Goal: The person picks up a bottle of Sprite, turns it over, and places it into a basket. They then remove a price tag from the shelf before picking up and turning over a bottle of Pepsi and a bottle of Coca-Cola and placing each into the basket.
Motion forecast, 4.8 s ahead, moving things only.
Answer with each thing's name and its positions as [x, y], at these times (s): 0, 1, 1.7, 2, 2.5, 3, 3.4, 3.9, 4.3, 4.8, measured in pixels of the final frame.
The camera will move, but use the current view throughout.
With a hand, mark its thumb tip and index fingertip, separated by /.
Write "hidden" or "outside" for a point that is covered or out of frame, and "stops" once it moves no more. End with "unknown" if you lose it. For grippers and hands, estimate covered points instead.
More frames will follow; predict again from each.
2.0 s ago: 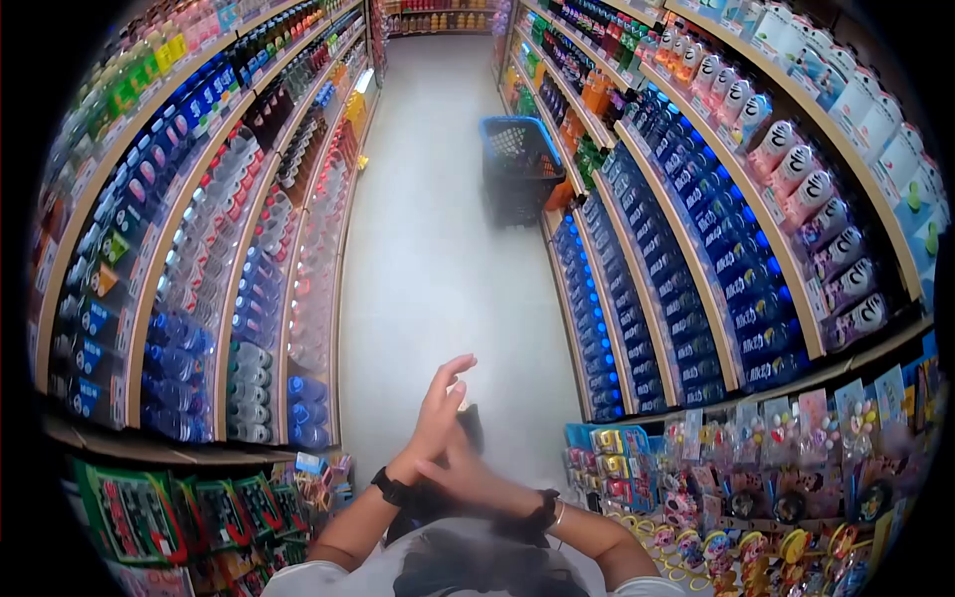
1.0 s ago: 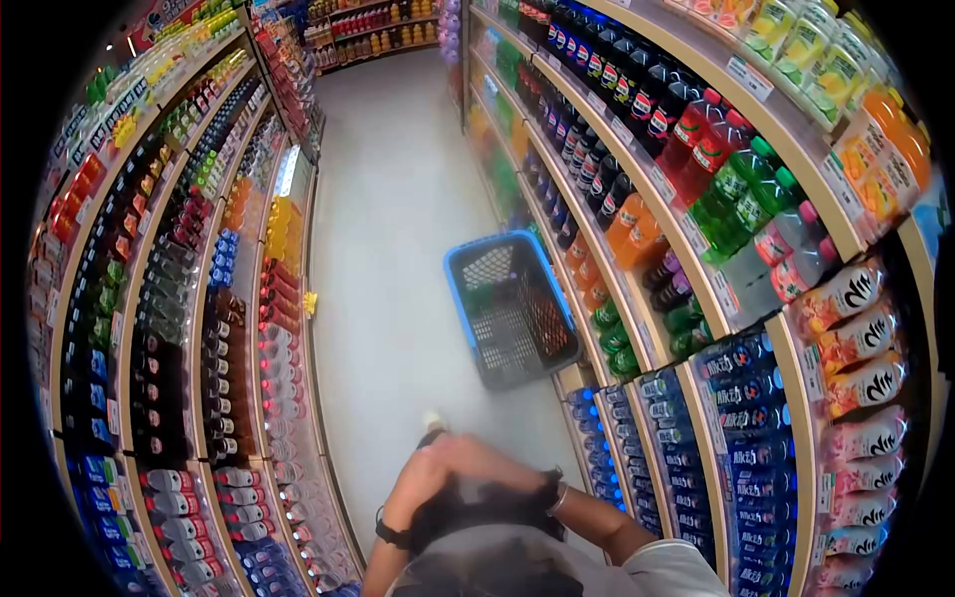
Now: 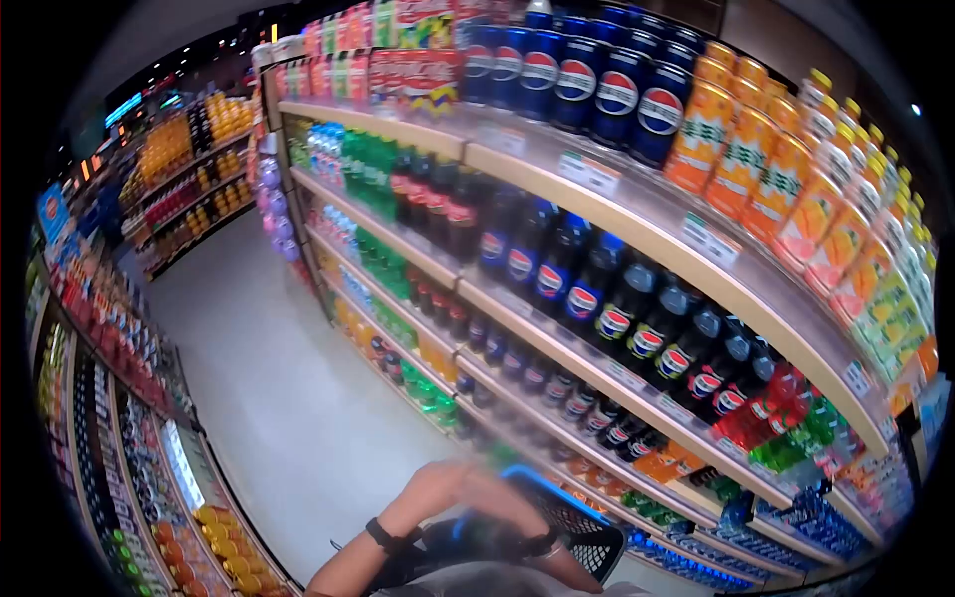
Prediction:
green Sprite bottle with black cap: hidden hidden hidden hidden hidden [363, 246] [335, 245] [315, 262] [313, 286] [286, 324]
left hand: [461, 483]/[475, 466] [280, 387]/[297, 377] [371, 188]/[385, 163] [342, 223]/[352, 219] [375, 261]/[383, 247] [361, 264]/[371, 240] [321, 265]/[349, 254] [303, 280]/[329, 271] [295, 296]/[315, 298] [269, 329]/[288, 342]
right hand: [453, 493]/[455, 484] [368, 304]/[358, 317] [390, 185]/[397, 168] [380, 218]/[376, 213] [391, 252]/[399, 253] [355, 244]/[362, 233] [340, 230]/[353, 227] [303, 250]/[331, 243] [315, 270]/[336, 275] [282, 307]/[303, 306]

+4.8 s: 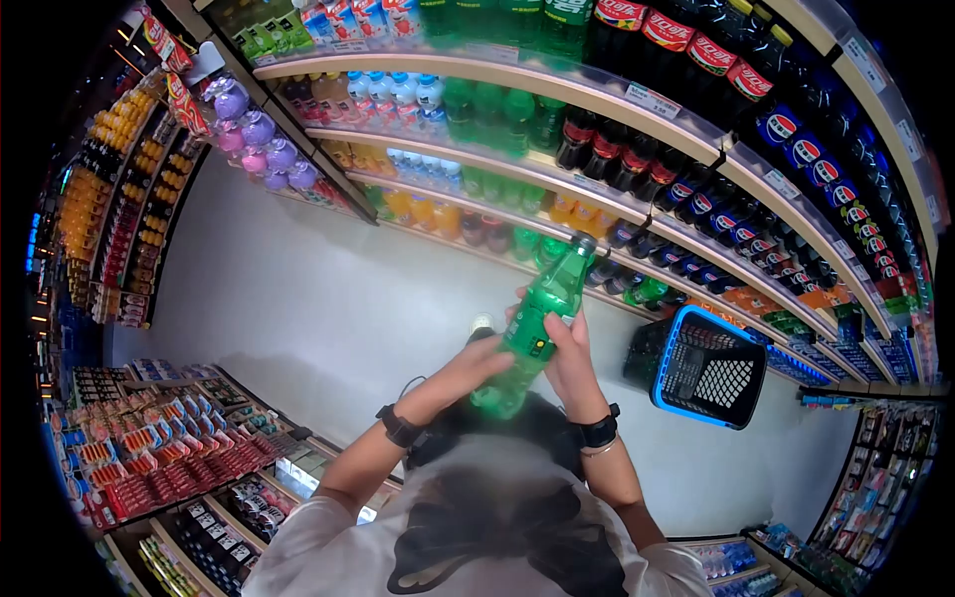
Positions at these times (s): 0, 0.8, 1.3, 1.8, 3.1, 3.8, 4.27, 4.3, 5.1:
green Sprite bottle with black cap: [537, 328] [595, 461] [567, 479] [573, 481] [499, 433] [516, 422] [540, 419] [541, 423] [561, 465]
left hand: [513, 359]/[525, 343] [565, 516]/[591, 460] [527, 540]/[562, 457] [509, 516]/[534, 417] [473, 495]/[469, 416] [470, 453]/[495, 387] [516, 470]/[509, 396] [516, 469]/[509, 395] [526, 496]/[534, 419]
right hand: [545, 316]/[546, 279] [634, 500]/[591, 416] [596, 530]/[593, 430] [598, 510]/[594, 432] [451, 467]/[517, 389] [520, 468]/[535, 379] [524, 461]/[580, 388] [523, 464]/[580, 390] [581, 485]/[606, 430]

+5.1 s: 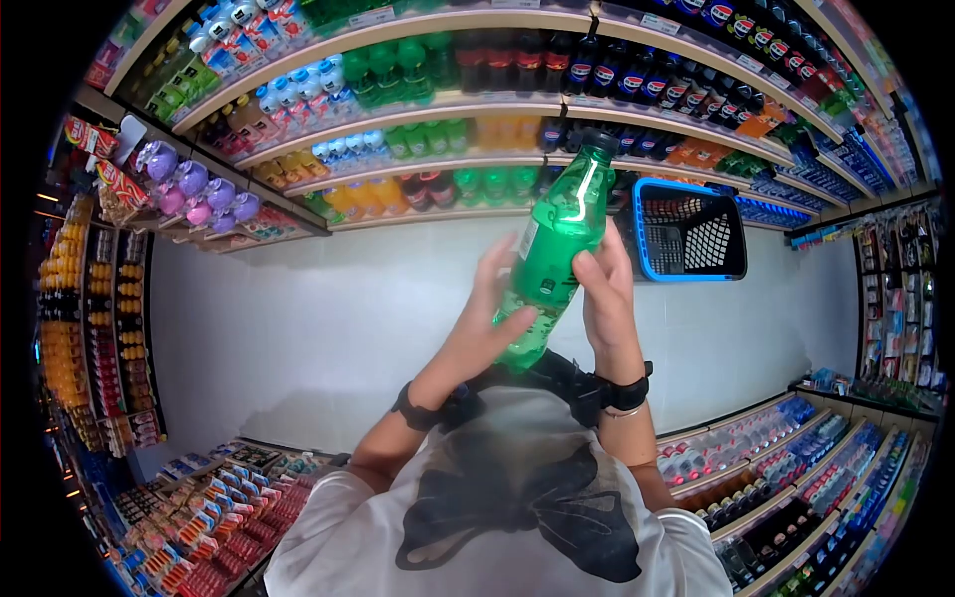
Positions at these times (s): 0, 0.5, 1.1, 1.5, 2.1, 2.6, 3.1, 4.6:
green Sprite bottle with black cap: [552, 258] [552, 246] [584, 266] [617, 276] [713, 262] [696, 244] [660, 257] [649, 247]
left hand: [536, 310]/[511, 237] [558, 306]/[526, 226] [579, 279]/[572, 244] [619, 279]/[617, 262] [714, 243]/[718, 246] [698, 246]/[695, 240] [660, 251]/[659, 253] [663, 256]/[664, 261]
right hand: [576, 255]/[575, 209] [531, 279]/[595, 221] [592, 287]/[604, 253] [636, 290]/[642, 263] [733, 269]/[730, 247] [700, 232]/[693, 231] [662, 247]/[656, 244] [663, 254]/[657, 260]

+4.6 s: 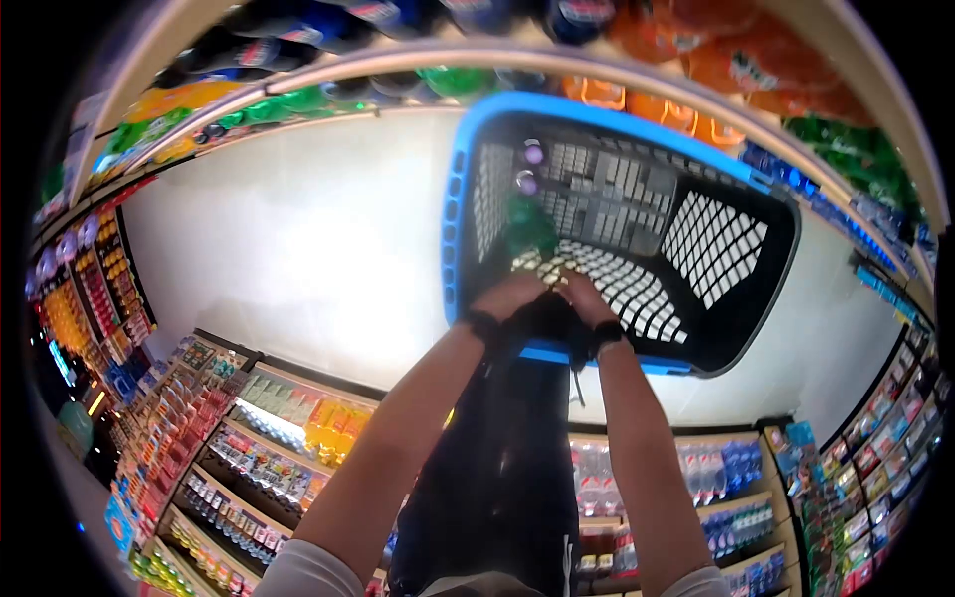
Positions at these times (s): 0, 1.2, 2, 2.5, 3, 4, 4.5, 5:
left hand: [549, 280]/[553, 286] [77, 311]/[79, 290] unknown
right hand: [558, 270]/[550, 270] [132, 336]/[152, 343] unknown

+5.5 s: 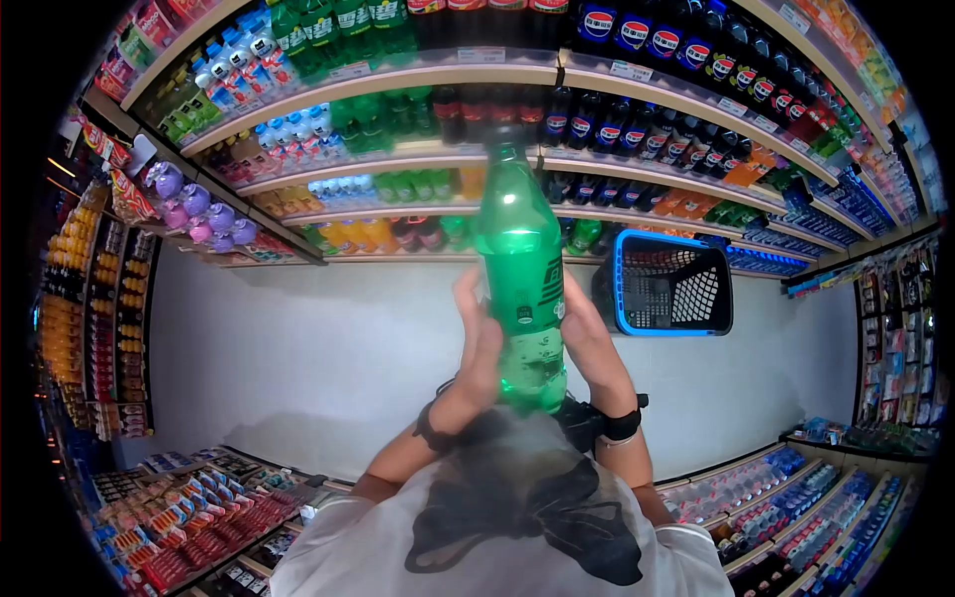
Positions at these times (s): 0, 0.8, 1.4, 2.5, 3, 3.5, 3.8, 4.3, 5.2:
green Sprite bottle with black cap: [524, 281] [543, 308] [573, 324] [726, 373] [764, 344] [788, 273] [760, 269] [658, 287] [625, 298]
left hand: [490, 319]/[486, 261] [542, 343]/[515, 290] [549, 365]/[540, 310] [726, 396]/[715, 352] [763, 346]/[754, 330] [788, 296]/[775, 266] [761, 271]/[748, 262] [654, 284]/[650, 283] [628, 296]/[619, 297]
right hand: [546, 324]/[537, 253] [564, 335]/[559, 251] [598, 337]/[569, 304] [735, 390]/[749, 352] [761, 360]/[762, 340] [777, 298]/[780, 274] [745, 288]/[750, 270] [664, 277]/[656, 277] [629, 294]/[622, 301]

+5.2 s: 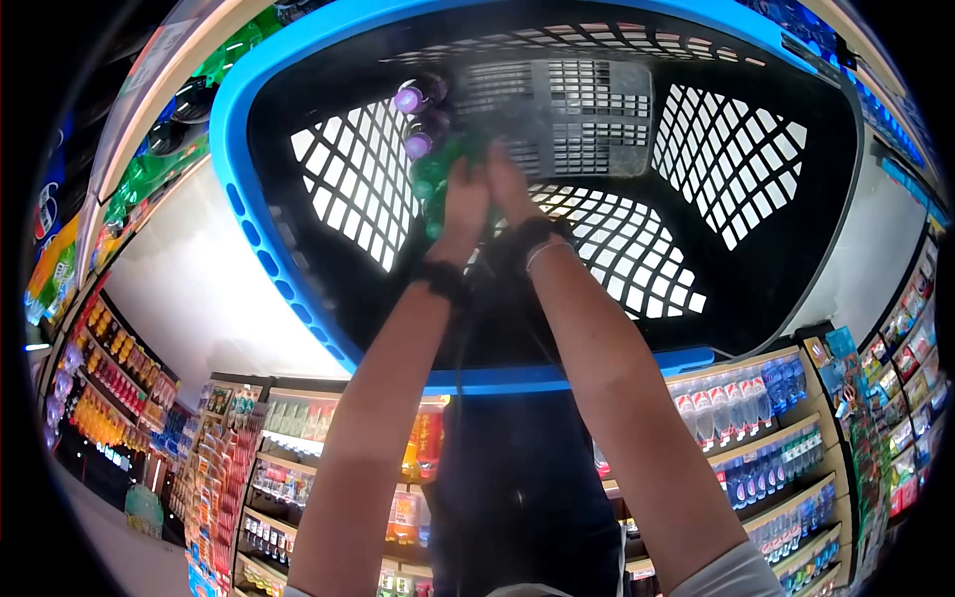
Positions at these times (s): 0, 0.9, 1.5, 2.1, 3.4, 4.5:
green Sprite bottle with black cap: [473, 161] [417, 238] hidden hidden hidden hidden
left hand: [476, 165]/[461, 156] [408, 326]/[414, 289] [183, 584]/[162, 567] [115, 533]/[111, 527] unknown
right hand: [495, 142]/[488, 149] [581, 281]/[573, 264] unknown

